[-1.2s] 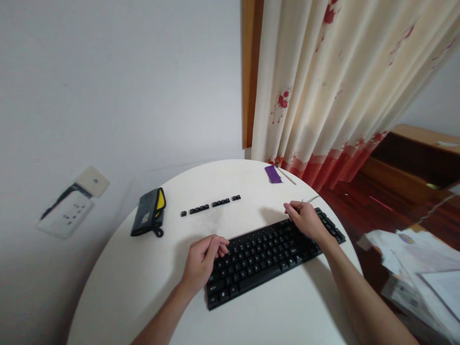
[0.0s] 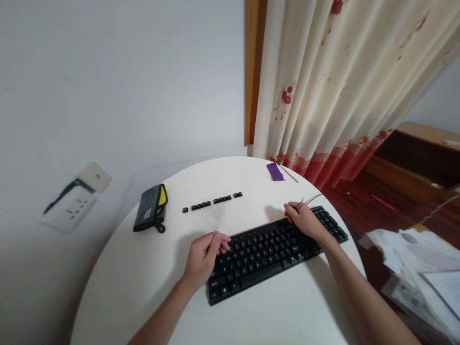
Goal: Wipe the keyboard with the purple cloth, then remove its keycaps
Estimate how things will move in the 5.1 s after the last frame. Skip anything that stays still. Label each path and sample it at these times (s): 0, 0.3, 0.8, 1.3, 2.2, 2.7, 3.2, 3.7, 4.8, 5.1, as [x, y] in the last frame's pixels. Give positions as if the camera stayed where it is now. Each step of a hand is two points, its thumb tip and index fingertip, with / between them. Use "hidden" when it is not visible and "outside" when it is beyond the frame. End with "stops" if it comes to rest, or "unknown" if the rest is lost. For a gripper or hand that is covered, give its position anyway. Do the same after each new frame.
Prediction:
wire keycap puller with black handle: [298, 207] [298, 207] [302, 205] [268, 236] [253, 246] [253, 245] [264, 238] [255, 253] [254, 190] [252, 190]
black keycap: hidden hidden [289, 215] [244, 239] [232, 244] [234, 245] [230, 242] [235, 249] [246, 195] [243, 195]
left hand: [221, 235]/[230, 243] [222, 235]/[231, 243] [222, 235]/[231, 243] [230, 241]/[233, 230] [236, 247]/[238, 237] [237, 250]/[238, 239] [235, 246]/[234, 241] [240, 253]/[235, 247] [219, 237]/[229, 246] [218, 237]/[229, 247]
right hand: [284, 205]/[287, 217] [285, 205]/[288, 218] [287, 200]/[288, 213] [254, 237]/[250, 238] [245, 249]/[238, 248] [245, 248]/[237, 246] [254, 232]/[253, 244] [243, 255]/[235, 250] [250, 197]/[249, 194] [247, 196]/[246, 194]

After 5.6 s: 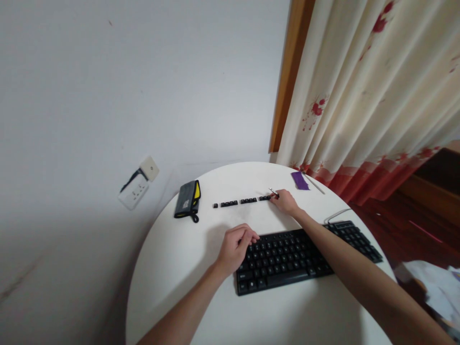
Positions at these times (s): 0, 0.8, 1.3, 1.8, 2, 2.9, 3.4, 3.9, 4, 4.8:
wire keycap puller with black handle: [276, 195] [344, 202] [337, 214] [325, 220] [323, 219] [332, 214] [333, 214] [334, 216] [325, 219] [291, 245]
black keycap: hidden hidden hidden hidden hidden hidden [320, 222] [309, 215] [299, 217] [270, 244]
left hand: [253, 230]/[260, 242] [254, 231]/[260, 243] [255, 232]/[260, 242] [255, 231]/[261, 243] [256, 231]/[261, 243] [255, 231]/[260, 243] [256, 231]/[261, 243] [257, 233]/[263, 242] [259, 234]/[264, 238] [267, 246]/[273, 234]
right hand: [271, 200]/[270, 198] [353, 189]/[333, 197] [323, 208]/[322, 220] [314, 214]/[316, 225] [312, 214]/[314, 223] [319, 209]/[320, 223] [321, 208]/[320, 222] [321, 208]/[317, 216] [313, 215]/[308, 218] [283, 248]/[276, 244]

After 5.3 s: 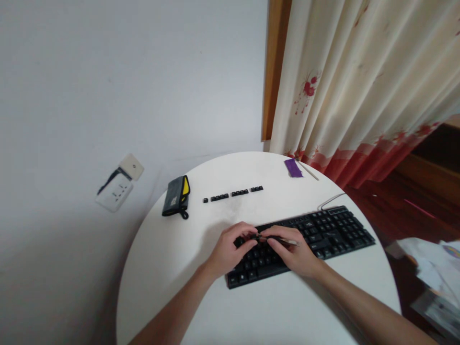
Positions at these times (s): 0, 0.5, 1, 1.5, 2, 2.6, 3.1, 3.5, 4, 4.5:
wire keycap puller with black handle: [276, 239] [278, 235] [283, 239] [278, 244] [275, 243] [275, 182] [273, 183] [272, 183] [272, 183] [291, 166]
black keycap: [257, 238] [259, 234] [255, 233] [260, 239] [259, 238] [268, 187] stops
left hand: [255, 241]/[258, 234] [254, 237]/[260, 232] [253, 235]/[257, 230] [258, 242]/[260, 238] [258, 241]/[258, 236] [242, 226]/[249, 233] stops
right hand: [268, 241]/[260, 237] [270, 236]/[263, 233] [284, 220]/[282, 235] [263, 246]/[257, 236] [263, 243]/[256, 237] [270, 189]/[269, 186] [267, 190]/[266, 186] [267, 190]/[265, 186] [267, 190]/[265, 186] [282, 168]/[279, 171]

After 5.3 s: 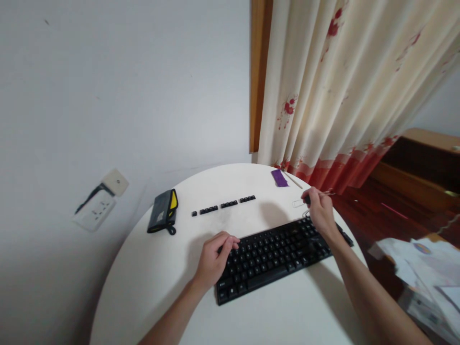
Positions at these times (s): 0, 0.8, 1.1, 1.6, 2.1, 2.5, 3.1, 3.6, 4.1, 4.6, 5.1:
wire keycap puller with black handle: [308, 199] [318, 201] [318, 205] [313, 209] [314, 208] [315, 207] [282, 237] [269, 249] [268, 248] [278, 239] [262, 257]
black keycap: hidden hidden hidden hidden hidden [306, 218] [257, 240] [248, 252] [249, 249] [244, 246] [247, 251]
left hand: [234, 238]/[240, 245] [234, 238]/[240, 245] [235, 238]/[240, 245] [235, 239]/[240, 245] [234, 238]/[239, 245] [234, 238]/[240, 245] [242, 247]/[246, 237] [246, 256]/[250, 244] [246, 252]/[250, 247] [245, 249]/[247, 244] [248, 256]/[244, 250]
right hand: [309, 186]/[302, 198] [320, 189]/[307, 201] [310, 199]/[308, 212] [300, 205]/[303, 218] [302, 204]/[303, 217] [304, 203]/[305, 217] [271, 234]/[266, 241] [259, 250]/[253, 252] [258, 248]/[250, 250] [269, 234]/[265, 246] [252, 258]/[243, 250]

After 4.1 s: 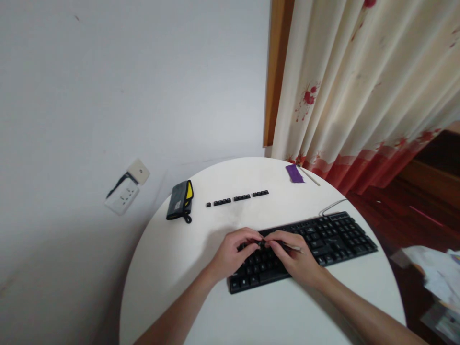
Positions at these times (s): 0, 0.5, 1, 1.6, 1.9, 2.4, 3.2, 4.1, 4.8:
wire keycap puller with black handle: [282, 244] [293, 236] [276, 253] [285, 188] [279, 186] [278, 187] [328, 185] [329, 208] [339, 204]
black keycap: [262, 243] [257, 239] [260, 245] [277, 190] [274, 190] stops
left hand: [259, 246]/[262, 241] [258, 243]/[260, 238] [261, 250]/[257, 244] [245, 230]/[252, 236] [244, 228]/[252, 236] [245, 230]/[252, 237] [246, 230]/[252, 238] stops
right hand: [271, 243]/[263, 244] [283, 229]/[279, 241] [265, 252]/[256, 244] [278, 193]/[278, 192] [276, 192]/[275, 191] [275, 192]/[274, 190] [332, 174]/[317, 183] [317, 203]/[320, 214] [326, 198]/[326, 214]

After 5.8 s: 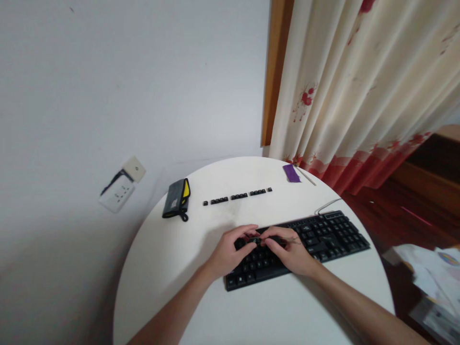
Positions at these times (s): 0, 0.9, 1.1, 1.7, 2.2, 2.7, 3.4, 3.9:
wire keycap puller with black handle: [277, 239] [270, 245] [272, 241] [279, 234] [271, 239] [284, 184] [281, 185] [280, 186]
black keycap: [257, 241] [252, 243] [255, 240] [253, 234] [257, 234] [278, 188] [274, 188] [273, 189]
left hand: [254, 244]/[258, 227] [257, 249]/[256, 240] [255, 245]/[257, 238] [252, 237]/[254, 232] [250, 235]/[251, 230] [243, 227]/[249, 233] stops
right hand: [266, 240]/[261, 240] [261, 248]/[255, 249] [263, 242]/[256, 242] [272, 231]/[265, 234] [264, 236]/[258, 230] [280, 190]/[279, 188] [276, 191]/[277, 189] [276, 190]/[276, 189]

